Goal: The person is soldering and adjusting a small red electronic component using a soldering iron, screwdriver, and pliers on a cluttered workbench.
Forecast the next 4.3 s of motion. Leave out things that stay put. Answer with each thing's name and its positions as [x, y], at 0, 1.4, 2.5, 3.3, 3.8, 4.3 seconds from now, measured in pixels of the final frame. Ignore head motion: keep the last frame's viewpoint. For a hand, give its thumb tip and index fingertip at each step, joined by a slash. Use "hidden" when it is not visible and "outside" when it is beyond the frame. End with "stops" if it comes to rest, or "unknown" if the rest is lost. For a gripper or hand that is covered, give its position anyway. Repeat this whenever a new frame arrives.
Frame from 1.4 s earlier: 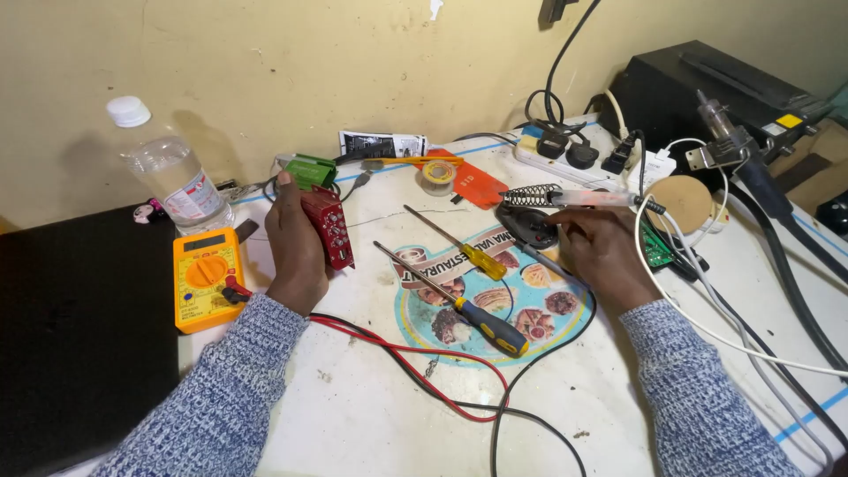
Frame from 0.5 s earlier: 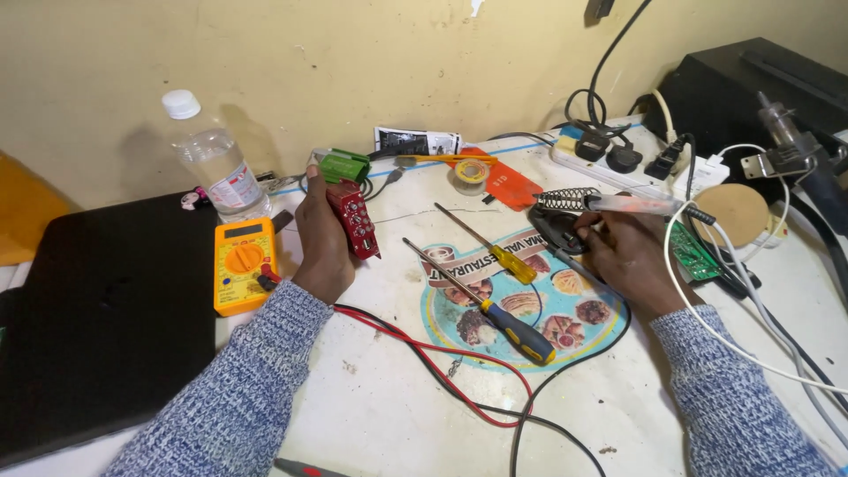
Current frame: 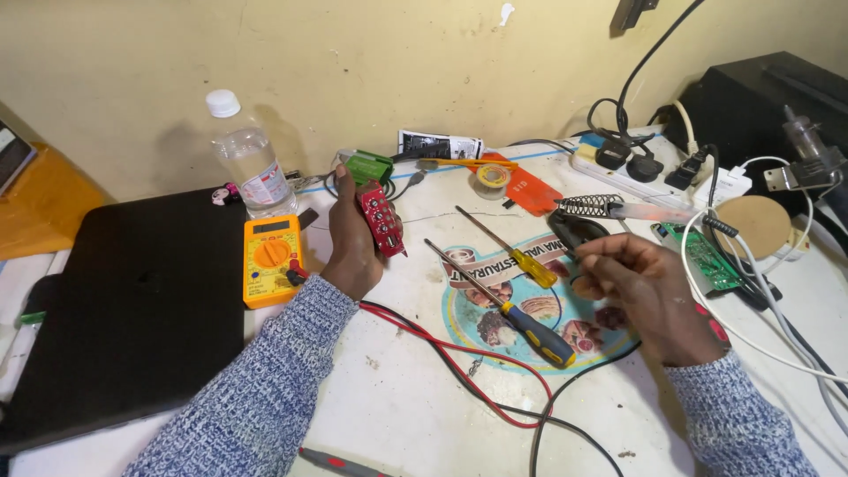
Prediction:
red metal amplifier box: [380, 220] [479, 261] [471, 233] [476, 236] [452, 230] [444, 232]
left hand: [338, 168]/[377, 190] [516, 280]/[476, 225] [463, 201]/[469, 205] [478, 206]/[458, 207] [463, 209]/[443, 200] [438, 184]/[444, 192]
right hand: [590, 260]/[579, 254] [543, 284]/[531, 270] [531, 287]/[532, 275] [516, 297]/[512, 290] [532, 290]/[516, 282] [521, 300]/[515, 290]

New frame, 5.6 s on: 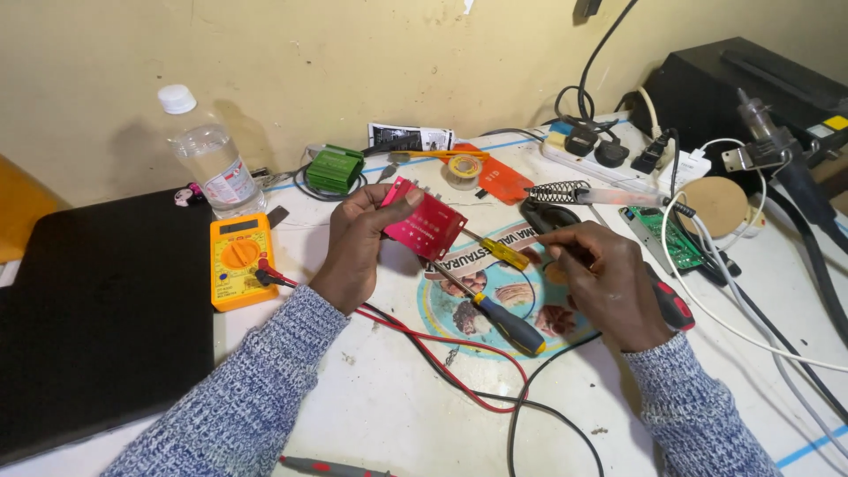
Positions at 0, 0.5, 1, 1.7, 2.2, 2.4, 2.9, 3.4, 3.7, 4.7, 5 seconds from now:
red metal amplifier box: [423, 220] [387, 195] [394, 206] [394, 215] [442, 238] [448, 249] [447, 248] [444, 255] stops
grey multimeter probe with black lead: hidden [564, 267] [555, 246] [533, 262] [558, 236] [529, 259] [520, 265] [513, 261] [518, 248] [520, 253] [510, 264]
left hand: [432, 192]/[413, 193] [406, 185]/[399, 177] [422, 213]/[398, 180] [430, 216]/[400, 182] [470, 256]/[465, 211] [474, 264]/[475, 228] [470, 263]/[474, 231] [467, 266]/[476, 241] [457, 270]/[480, 244] stops
right hand: [555, 249]/[542, 236] [559, 273]/[561, 261] [556, 240]/[553, 230] [543, 259]/[528, 220] [531, 236]/[525, 227] [494, 263]/[497, 245] [492, 264]/[495, 245] [484, 258]/[484, 241] [490, 253]/[483, 242] [496, 254]/[490, 241] [484, 262]/[482, 247]

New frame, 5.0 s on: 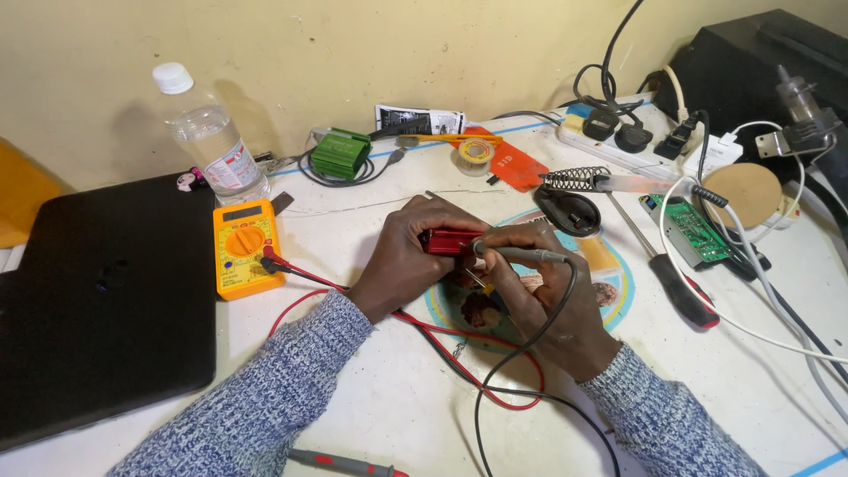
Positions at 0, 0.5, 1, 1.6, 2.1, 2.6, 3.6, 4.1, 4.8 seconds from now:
red metal amplifier box: [452, 242] [452, 246] [453, 242] [441, 229] [449, 236] [454, 238] [474, 245] stops
grey multimeter probe with black lead: [521, 253] [528, 237] [566, 227] hidden hidden hidden hidden hidden hidden
left hand: [467, 257]/[486, 227] [453, 265]/[486, 234] [474, 261]/[489, 222] [462, 253]/[472, 212] [460, 255]/[478, 218] [467, 258]/[482, 219] [478, 259]/[500, 222] stops
right hand: [493, 250]/[491, 234] [493, 242]/[484, 239] [533, 223]/[528, 214] [571, 270]/[543, 257] [505, 288]/[505, 277] [514, 273]/[510, 268] [492, 245]/[494, 235] [486, 249]/[493, 238] [482, 246]/[495, 245]

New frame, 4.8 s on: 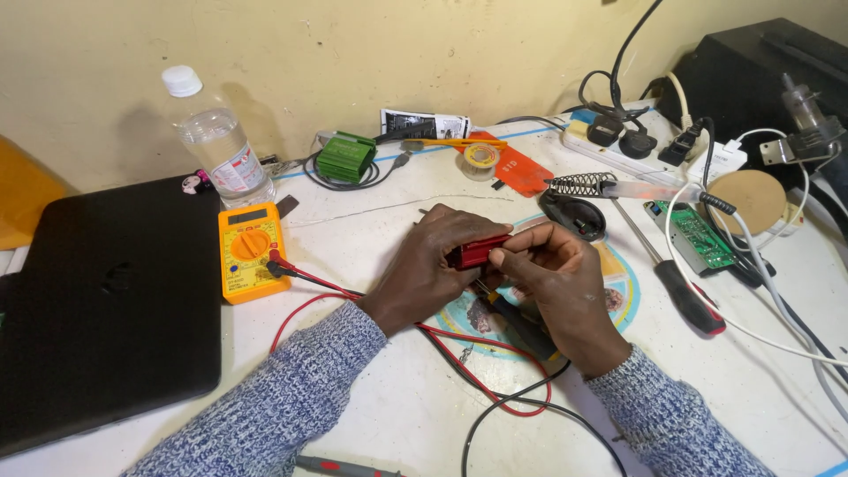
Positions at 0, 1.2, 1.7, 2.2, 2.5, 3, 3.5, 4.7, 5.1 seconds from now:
red metal amplifier box: [481, 252] [416, 207] [416, 208] [417, 209] [416, 209] [419, 209] [422, 211] [425, 217] [418, 212]
blue and yellow handled screwdriver: [497, 299] [576, 223] [567, 235] [563, 237] [563, 235] [566, 235] [567, 238] [551, 249] [536, 264]
left hand: [488, 263]/[512, 224] [443, 210]/[438, 179] [440, 212]/[441, 178] [438, 213]/[442, 179] [441, 211]/[442, 179] [438, 214]/[446, 179] [439, 220]/[448, 182] [432, 238]/[441, 212] [426, 232]/[436, 206]
right hand: [489, 253]/[502, 252] [590, 232]/[612, 215] [586, 238]/[610, 229] [582, 240]/[603, 228] [580, 241]/[604, 228] [582, 239]/[604, 228] [584, 240]/[607, 228] [585, 241]/[593, 253] [564, 291]/[556, 262]

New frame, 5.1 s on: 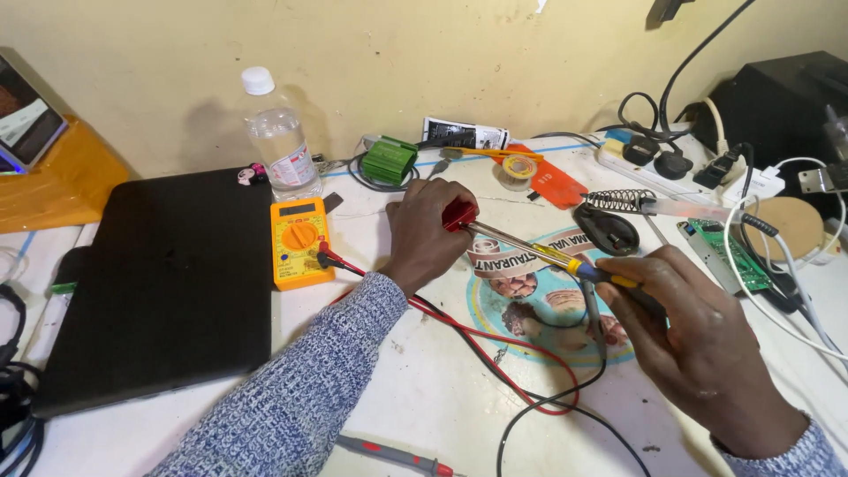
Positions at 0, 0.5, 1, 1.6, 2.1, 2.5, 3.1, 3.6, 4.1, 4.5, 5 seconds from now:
red metal amplifier box: [457, 215] [462, 219] [462, 219] [462, 219] [464, 218] [462, 219] [460, 214] [436, 181] [513, 240] [533, 230] [529, 231]
blue and yellow handled screwdriver: [579, 268] [567, 286] [578, 285] [577, 283] [574, 292] [554, 286] [564, 289] [542, 252] [544, 262] [546, 270] [548, 282]
left hand: [464, 234]/[475, 210] [462, 242]/[477, 215] [461, 242]/[477, 217] [461, 241]/[477, 216] [462, 238]/[479, 217] [462, 238]/[478, 218] [466, 230]/[479, 212] [469, 184]/[456, 163] [492, 174]/[520, 207] [543, 222]/[510, 207] [568, 266]/[524, 198]
right hand: [605, 295]/[598, 267] [598, 319]/[551, 282] [581, 299]/[554, 267] [574, 296]/[550, 271] [573, 288]/[550, 280] [582, 333]/[541, 279] [554, 295]/[523, 276] [539, 270]/[533, 233] [511, 274]/[531, 208] [552, 255]/[556, 212] [547, 262]/[551, 223]

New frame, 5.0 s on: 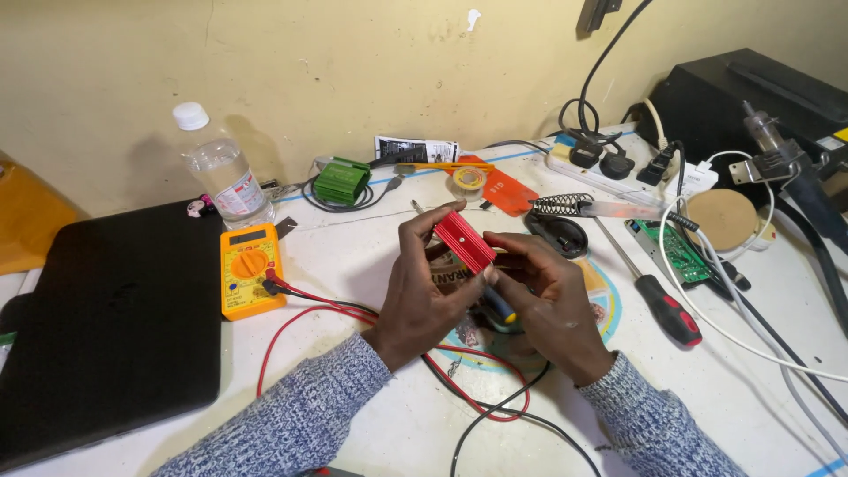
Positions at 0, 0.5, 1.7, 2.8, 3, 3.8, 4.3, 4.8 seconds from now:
red metal amplifier box: [464, 242] [480, 259] [468, 248] [459, 249] [460, 247] [423, 222] [434, 229] [439, 232]
left hand: [498, 274]/[453, 211] [484, 275]/[478, 229] [468, 253]/[450, 219] [488, 276]/[450, 223] [483, 262]/[454, 222] [436, 208]/[423, 203] [463, 239]/[440, 203] [465, 248]/[441, 210]
right hand: [485, 271]/[488, 232] [503, 266]/[487, 238] [487, 272]/[491, 225] [483, 271]/[479, 228] [485, 269]/[483, 223] [605, 250]/[590, 238] [560, 261]/[551, 249] [517, 269]/[508, 265]

